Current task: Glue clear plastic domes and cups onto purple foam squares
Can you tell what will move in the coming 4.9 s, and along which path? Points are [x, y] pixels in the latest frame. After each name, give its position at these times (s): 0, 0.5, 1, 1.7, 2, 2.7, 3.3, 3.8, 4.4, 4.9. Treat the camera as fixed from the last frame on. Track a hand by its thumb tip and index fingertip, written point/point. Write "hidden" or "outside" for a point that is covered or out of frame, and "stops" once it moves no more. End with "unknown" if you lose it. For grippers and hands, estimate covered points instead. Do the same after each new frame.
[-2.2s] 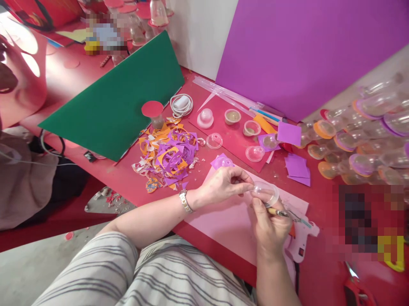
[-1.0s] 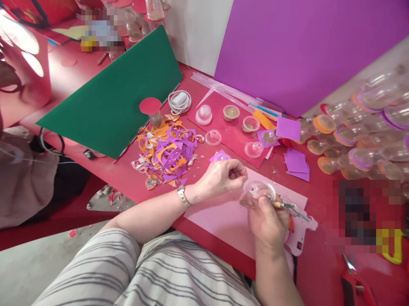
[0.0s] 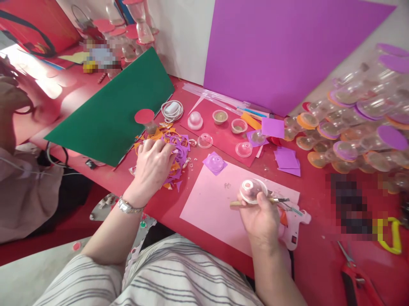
clear plastic cup: [252, 190] [250, 189] [248, 190] [248, 193] [247, 192] [240, 189] [236, 197] stops
wooden-handled craft knife: [260, 201] [258, 201] [259, 197] [260, 200] [258, 199] [273, 210] [288, 222] [250, 212] [242, 205] [241, 206]
left hand: [174, 153]/[174, 154] [251, 204]/[251, 178] [247, 203]/[254, 177] [245, 203]/[255, 183] [244, 203]/[254, 182] [239, 198]/[243, 183] [226, 201]/[243, 192] [223, 198]/[243, 193] [236, 201]/[241, 196] [237, 203]/[242, 197]
right hand: [257, 191]/[250, 190] [250, 191]/[246, 190] [246, 193]/[245, 193] [242, 197]/[243, 192] [240, 195]/[242, 192] unknown

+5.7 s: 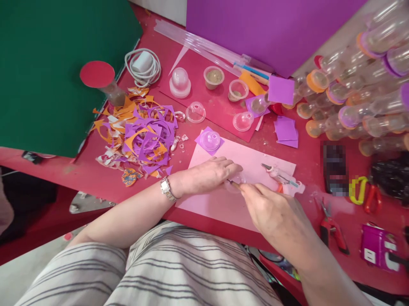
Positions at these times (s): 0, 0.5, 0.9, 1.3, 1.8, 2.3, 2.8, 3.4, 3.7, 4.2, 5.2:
clear plastic cup: [235, 181] [233, 182] [235, 183] [236, 184] [235, 183] [237, 184] [242, 179] [241, 175] [235, 177] stops
wooden-handled craft knife: [243, 187] [241, 188] [239, 190] [236, 191] [238, 191] [260, 198] [276, 182] [264, 170] [262, 196] [244, 183] [242, 183]
left hand: [235, 183]/[239, 175] [235, 184]/[237, 177] [234, 185]/[239, 177] [234, 187]/[240, 177] [230, 183]/[240, 177] [234, 186]/[247, 173] [244, 188]/[254, 169] [243, 184]/[246, 165] [233, 181]/[240, 167] [237, 181]/[238, 172] [234, 181]/[236, 175]
right hand: [254, 192]/[242, 194] [255, 192]/[245, 201] [255, 194]/[242, 198] [248, 200]/[238, 198] [247, 199]/[238, 196] [267, 205]/[255, 190] [255, 185]/[257, 180] [263, 175]/[248, 171] [265, 200]/[257, 188] [260, 185]/[252, 195] [253, 184]/[249, 194]

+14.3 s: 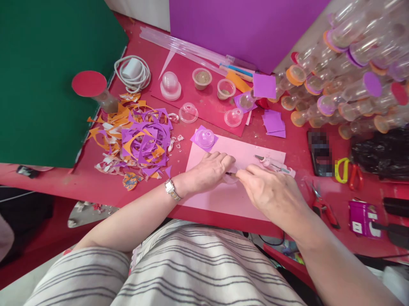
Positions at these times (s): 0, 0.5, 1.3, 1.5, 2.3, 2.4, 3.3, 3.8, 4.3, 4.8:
clear plastic cup: [230, 174] [230, 175] [230, 175] [231, 174] [231, 173] [231, 174] [231, 176] [232, 172] [234, 167] [230, 171]
wooden-handled craft knife: [236, 176] [237, 176] [236, 177] [236, 177] [237, 178] [237, 178] [236, 174] [241, 174] [249, 174] [239, 175]
left hand: [231, 176]/[230, 169] [229, 174]/[230, 168] [230, 176]/[230, 168] [230, 175]/[231, 167] [230, 175]/[231, 169] [230, 174]/[230, 169] [230, 175]/[232, 170] [233, 174]/[235, 166] [236, 177]/[235, 159] [229, 173]/[230, 165]
right hand: [247, 175]/[244, 183] [249, 177]/[245, 182] [247, 176]/[246, 184] [248, 177]/[246, 185] [248, 180]/[244, 186] [248, 180]/[244, 186] [245, 174]/[240, 179] [254, 176]/[248, 181] [253, 176]/[245, 173] [246, 176]/[243, 181]

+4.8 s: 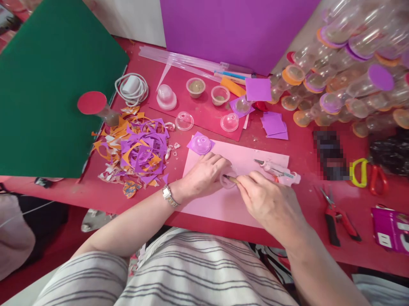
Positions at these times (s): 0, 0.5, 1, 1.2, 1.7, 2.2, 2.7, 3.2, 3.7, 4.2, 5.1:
clear plastic cup: [228, 178] [227, 177] [228, 178] [229, 178] [230, 178] [231, 172] [223, 166] [223, 167] [225, 170] [227, 172] [225, 168]
wooden-handled craft knife: [236, 181] [236, 182] [237, 183] [237, 182] [237, 182] [236, 179] [233, 172] [233, 173] [234, 175] [234, 177] [232, 174]
left hand: [227, 179]/[228, 171] [224, 176]/[228, 171] [228, 178]/[230, 172] [228, 178]/[230, 172] [231, 182]/[231, 171] [237, 193]/[228, 164] [230, 181]/[234, 161] [227, 181]/[231, 163] [230, 186]/[235, 167] [233, 188]/[237, 169] [230, 184]/[234, 162]
right hand: [244, 182]/[242, 188] [242, 183]/[238, 184] [242, 183]/[238, 185] [240, 182]/[237, 184] [239, 182]/[236, 186] [234, 181]/[230, 185] [229, 175]/[225, 177] [228, 173]/[226, 173] [229, 174]/[228, 182] [229, 173]/[225, 185] [229, 173]/[224, 182]

